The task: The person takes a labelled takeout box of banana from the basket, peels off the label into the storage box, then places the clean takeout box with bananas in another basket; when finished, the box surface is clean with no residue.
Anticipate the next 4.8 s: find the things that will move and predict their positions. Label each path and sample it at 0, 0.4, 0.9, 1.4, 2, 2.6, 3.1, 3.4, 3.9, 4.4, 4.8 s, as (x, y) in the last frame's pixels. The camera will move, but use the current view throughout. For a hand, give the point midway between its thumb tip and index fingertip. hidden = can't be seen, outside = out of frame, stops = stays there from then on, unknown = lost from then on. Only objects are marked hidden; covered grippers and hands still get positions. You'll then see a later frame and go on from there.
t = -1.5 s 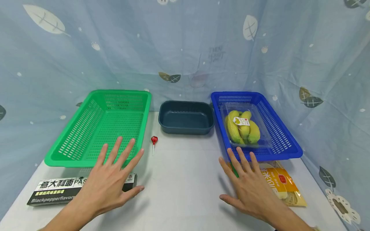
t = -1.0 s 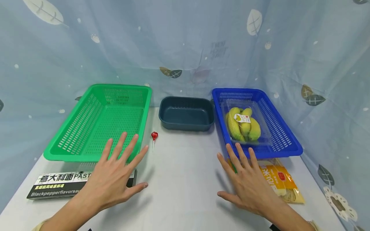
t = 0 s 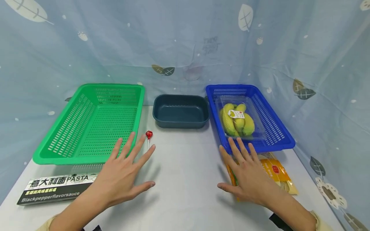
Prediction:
left hand: (153, 166) (172, 158) (189, 148) (200, 142) (212, 135) (221, 135) stops
right hand: (218, 167) (227, 149) (234, 133) (239, 120) (246, 107) (249, 98) (252, 96) (253, 97) (250, 99) (249, 101) (251, 99)

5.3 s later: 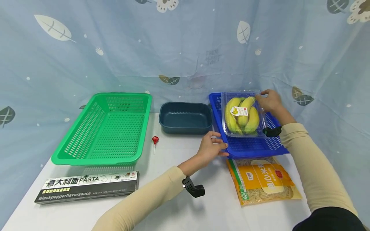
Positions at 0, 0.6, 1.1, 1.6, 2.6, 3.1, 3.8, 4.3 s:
clear plastic box of bananas: (243, 115) (247, 107) (238, 102) (221, 99) (201, 111) (199, 118) (187, 129) (185, 145)
white banana label sticker: (239, 112) (242, 104) (235, 98) (219, 94) (198, 103) (194, 109) (184, 118) (182, 135)
left hand: (225, 141) (224, 141) (218, 134) (204, 117) (173, 114) (164, 115) (152, 126) (151, 143)
right hand: (259, 94) (267, 81) (264, 77) (253, 77) (238, 96) (231, 103) (224, 128) (219, 144)

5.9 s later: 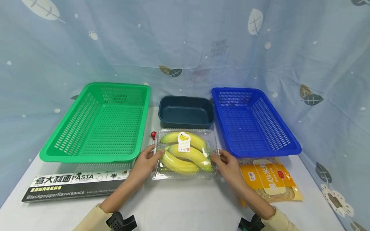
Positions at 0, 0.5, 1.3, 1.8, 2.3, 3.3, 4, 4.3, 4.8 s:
white banana label sticker: (184, 142) (184, 142) (184, 142) (184, 142) (185, 143) (185, 143) (188, 147) (193, 146) (200, 147)
right hand: (211, 155) (215, 158) (204, 148) (186, 136) (179, 136) (182, 138) (192, 142) (197, 145) (205, 148)

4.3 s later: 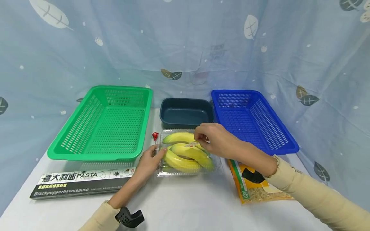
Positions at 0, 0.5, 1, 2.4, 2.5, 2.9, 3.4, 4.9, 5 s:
white banana label sticker: (193, 144) (199, 144) (204, 130) (198, 113) (199, 114) (197, 115) stops
left hand: (161, 147) (164, 148) (156, 125) (165, 106) (164, 108) (163, 109) (164, 110) (166, 106) (167, 103)
right hand: (196, 143) (203, 145) (210, 129) (197, 108) (197, 109) (195, 111) (194, 109) (198, 108) (198, 108)

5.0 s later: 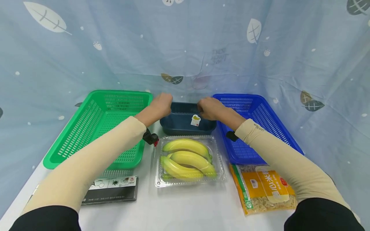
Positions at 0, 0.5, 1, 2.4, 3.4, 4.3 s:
clear plastic box of bananas: (188, 160) (188, 160) (188, 160) (188, 160) (191, 162) (192, 181)
left hand: (167, 108) (165, 106) (160, 125) (162, 148) (164, 148) (162, 169)
right hand: (200, 113) (205, 119) (209, 133) (221, 173) (222, 170) (228, 185)

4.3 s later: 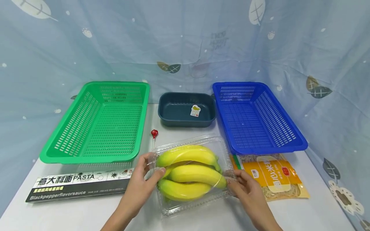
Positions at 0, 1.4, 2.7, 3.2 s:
clear plastic box of bananas: (190, 175) (145, 144) (97, 112) (99, 115)
left hand: (160, 163) (107, 158) (53, 129) (61, 129)
right hand: (228, 178) (184, 123) (126, 79) (120, 82)

